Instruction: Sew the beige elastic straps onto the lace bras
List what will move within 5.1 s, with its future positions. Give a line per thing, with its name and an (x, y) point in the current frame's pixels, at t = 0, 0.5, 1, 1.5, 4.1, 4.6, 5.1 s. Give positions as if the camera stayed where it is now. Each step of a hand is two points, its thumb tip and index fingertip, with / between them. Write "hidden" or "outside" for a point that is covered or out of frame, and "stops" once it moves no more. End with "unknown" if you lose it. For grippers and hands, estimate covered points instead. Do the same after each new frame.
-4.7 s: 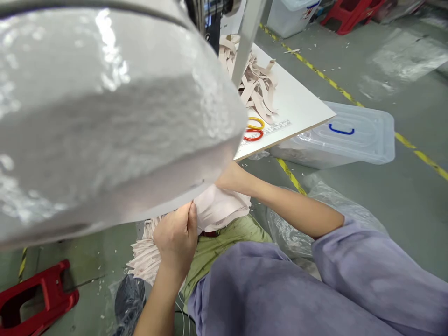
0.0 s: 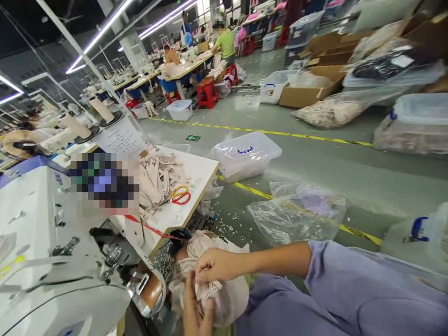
beige lace bra: (224, 294) (220, 317) outside outside outside outside outside
beige elastic strap: hidden hidden (168, 216) (186, 294) hidden hidden hidden
left hand: (251, 287)/(250, 281) (238, 288)/(247, 302) (220, 300)/(227, 321) (215, 318)/(226, 323) (192, 306)/(197, 293) (194, 307)/(198, 294) (195, 312)/(197, 294)
right hand: (242, 276)/(246, 280) (196, 195)/(200, 191) (204, 199)/(204, 197) (223, 302)/(226, 300) unknown

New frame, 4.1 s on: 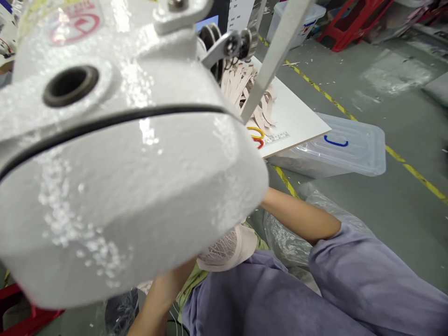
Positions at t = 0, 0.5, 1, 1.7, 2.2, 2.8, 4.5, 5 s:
beige lace bra: (225, 248) (226, 241) (225, 234) (221, 223) (221, 219) (241, 239) (245, 202) (245, 202)
left hand: (242, 212)/(244, 203) (241, 213)/(241, 204) (243, 218)/(243, 204) (239, 221)/(244, 212) (239, 222)/(243, 212) (269, 233)/(274, 227) unknown

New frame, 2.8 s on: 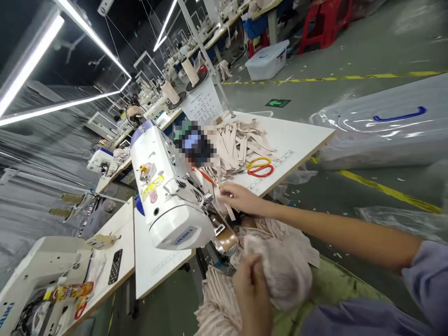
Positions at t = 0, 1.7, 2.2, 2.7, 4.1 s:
beige lace bra: (281, 271) (277, 236) stops
beige elastic strap: (225, 203) hidden hidden hidden (254, 179)

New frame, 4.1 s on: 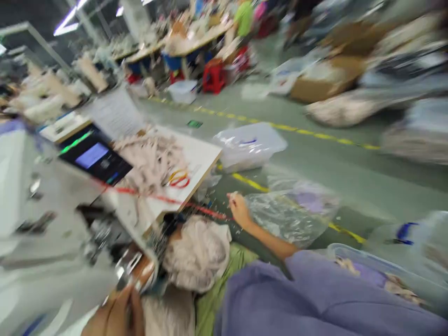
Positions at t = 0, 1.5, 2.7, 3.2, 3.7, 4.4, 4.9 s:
thread snips on a red ribbon: (221, 217) (165, 276) (182, 269) (160, 296) (187, 243) hidden hidden
left hand: (192, 270)/(186, 260) (165, 286)/(168, 304) (186, 284)/(185, 284) (192, 283)/(195, 287) (175, 276)/(183, 286) (176, 275)/(184, 301) (175, 274)/(184, 292)
right hand: (263, 199)/(260, 196) (204, 268)/(209, 270) (216, 245)/(220, 259) (201, 265)/(209, 281) (255, 224)/(255, 216) (248, 233)/(247, 225) (243, 239)/(240, 231)

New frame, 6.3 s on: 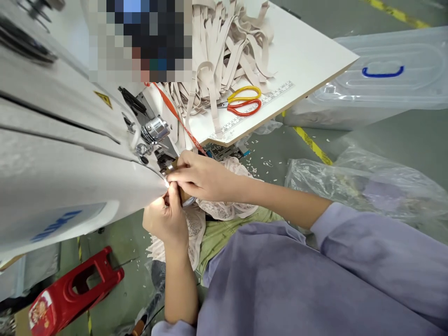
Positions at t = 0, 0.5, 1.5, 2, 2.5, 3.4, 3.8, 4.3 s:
beige lace bra: (230, 201) (230, 201) (245, 214) (231, 233) (229, 256) (220, 253) (219, 248) (223, 239)
beige elastic strap: (213, 103) (213, 103) (213, 103) (213, 103) outside (184, 231) (173, 254) (171, 232)
left hand: (215, 182)/(216, 192) (220, 208)/(218, 199) (280, 197)/(277, 199) (261, 229)/(263, 230) (257, 244)/(255, 232) (249, 228)/(244, 243) (248, 226)/(245, 243) (238, 226)/(238, 219)
right hand: (222, 179)/(210, 180) (220, 170)/(224, 177) (297, 207)/(297, 211) (274, 144)/(254, 130) (258, 255)/(246, 248) (244, 215)/(245, 218) (245, 230)/(244, 230) (231, 208)/(232, 210)

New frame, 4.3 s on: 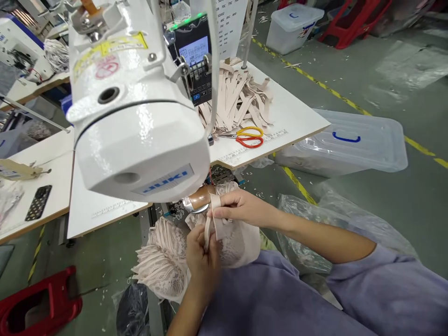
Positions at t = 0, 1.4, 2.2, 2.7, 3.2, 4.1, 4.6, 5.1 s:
beige lace bra: (237, 243) (225, 226) (230, 223) (228, 210) (227, 206) (230, 205) (231, 200) (228, 205)
left hand: (252, 232)/(251, 225) (240, 204)/(242, 193) (238, 203)/(241, 193) (238, 208)/(242, 202) (241, 211)/(244, 204) (262, 212)/(248, 192) (253, 212)/(247, 193) (251, 210)/(246, 191)

